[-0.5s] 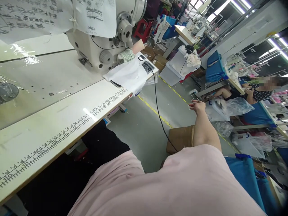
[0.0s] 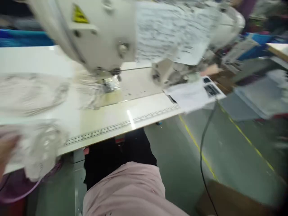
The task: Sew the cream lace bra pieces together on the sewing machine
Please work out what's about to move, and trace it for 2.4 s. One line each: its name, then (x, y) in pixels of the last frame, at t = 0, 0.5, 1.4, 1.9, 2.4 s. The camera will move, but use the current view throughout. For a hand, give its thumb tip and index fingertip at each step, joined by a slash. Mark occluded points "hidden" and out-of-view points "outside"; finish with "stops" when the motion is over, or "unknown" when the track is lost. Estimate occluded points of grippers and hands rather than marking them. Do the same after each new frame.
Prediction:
green thread snips: (226, 134) (155, 104) (149, 101) (147, 101) (146, 100)
cream lace bra piece: (61, 51) (61, 51) outside outside outside
gathered cream lace piece: (90, 93) (90, 93) (90, 93) (69, 48) (33, 48)

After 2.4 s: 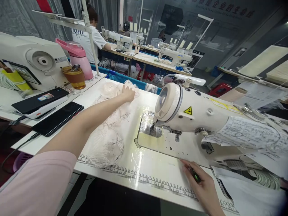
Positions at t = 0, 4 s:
green thread snips: (194, 173) (187, 154)
gathered cream lace piece: (130, 90) (140, 94)

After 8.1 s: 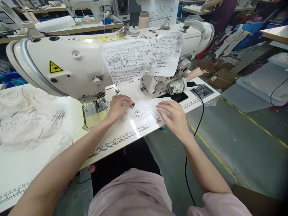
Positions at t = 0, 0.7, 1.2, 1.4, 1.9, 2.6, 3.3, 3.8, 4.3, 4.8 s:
silver bobbin: (137, 113) (137, 113) (137, 113) (137, 113) (137, 113) (137, 113) (139, 113) (157, 90) (156, 113) (195, 117)
left hand: (132, 101)/(132, 104) (134, 115)/(132, 114) (131, 118)/(134, 118) (132, 124)/(136, 121) (135, 127)/(137, 119) (134, 128)/(137, 120) (134, 129)/(136, 121) (119, 135)/(128, 125) (136, 21)/(126, 15) (138, 31)/(128, 29)
right hand: (160, 109)/(156, 108) (139, 107)/(139, 110) (140, 119)/(136, 115) (143, 124)/(139, 120) (141, 119)/(138, 112) (147, 123)/(145, 123) (141, 115)/(139, 112) (158, 88)/(151, 95) (163, 112)/(151, 117) (204, 115)/(180, 119)

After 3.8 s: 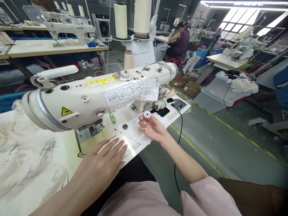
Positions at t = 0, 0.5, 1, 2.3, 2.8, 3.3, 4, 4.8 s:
silver bobbin: (147, 115) (150, 136) (174, 136) hidden (125, 74) stops
left hand: (122, 159)/(127, 148) (128, 72)/(121, 68) (129, 76)/(121, 73) (128, 152)/(128, 155) (123, 150)/(124, 153) stops
right hand: (147, 112)/(142, 117) (155, 135)/(146, 138) (180, 135)/(167, 137) unknown

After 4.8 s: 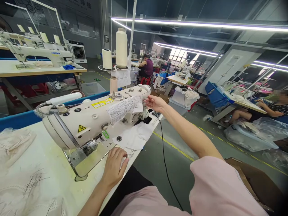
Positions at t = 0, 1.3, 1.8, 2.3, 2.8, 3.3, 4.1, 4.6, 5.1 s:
right hand: (143, 94)/(147, 100) (124, 93)/(123, 92) (124, 86)/(122, 89) (121, 87)/(120, 90) (124, 89)/(124, 91) (125, 92)/(125, 94) (119, 89)/(119, 92) (117, 89)/(117, 93) (119, 94)/(120, 97)

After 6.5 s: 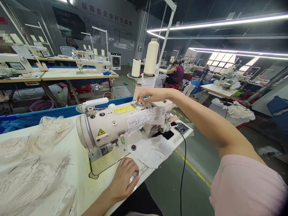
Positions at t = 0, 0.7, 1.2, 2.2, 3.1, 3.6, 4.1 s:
dark metal bobbin case: (134, 147) (134, 147) (134, 147) (134, 147) (139, 139) (139, 155) (139, 156)
left hand: (137, 175)/(137, 175) (138, 176)/(138, 176) (138, 176)/(138, 177) (129, 159)/(131, 165) (140, 156)/(136, 155) (138, 164)/(129, 160) (137, 161)/(133, 157)
right hand: (145, 103)/(145, 105) (143, 106)/(142, 105) (137, 102)/(139, 102) (139, 148)/(134, 146) (141, 141)/(140, 137) (141, 155)/(141, 152) (140, 156)/(141, 153)

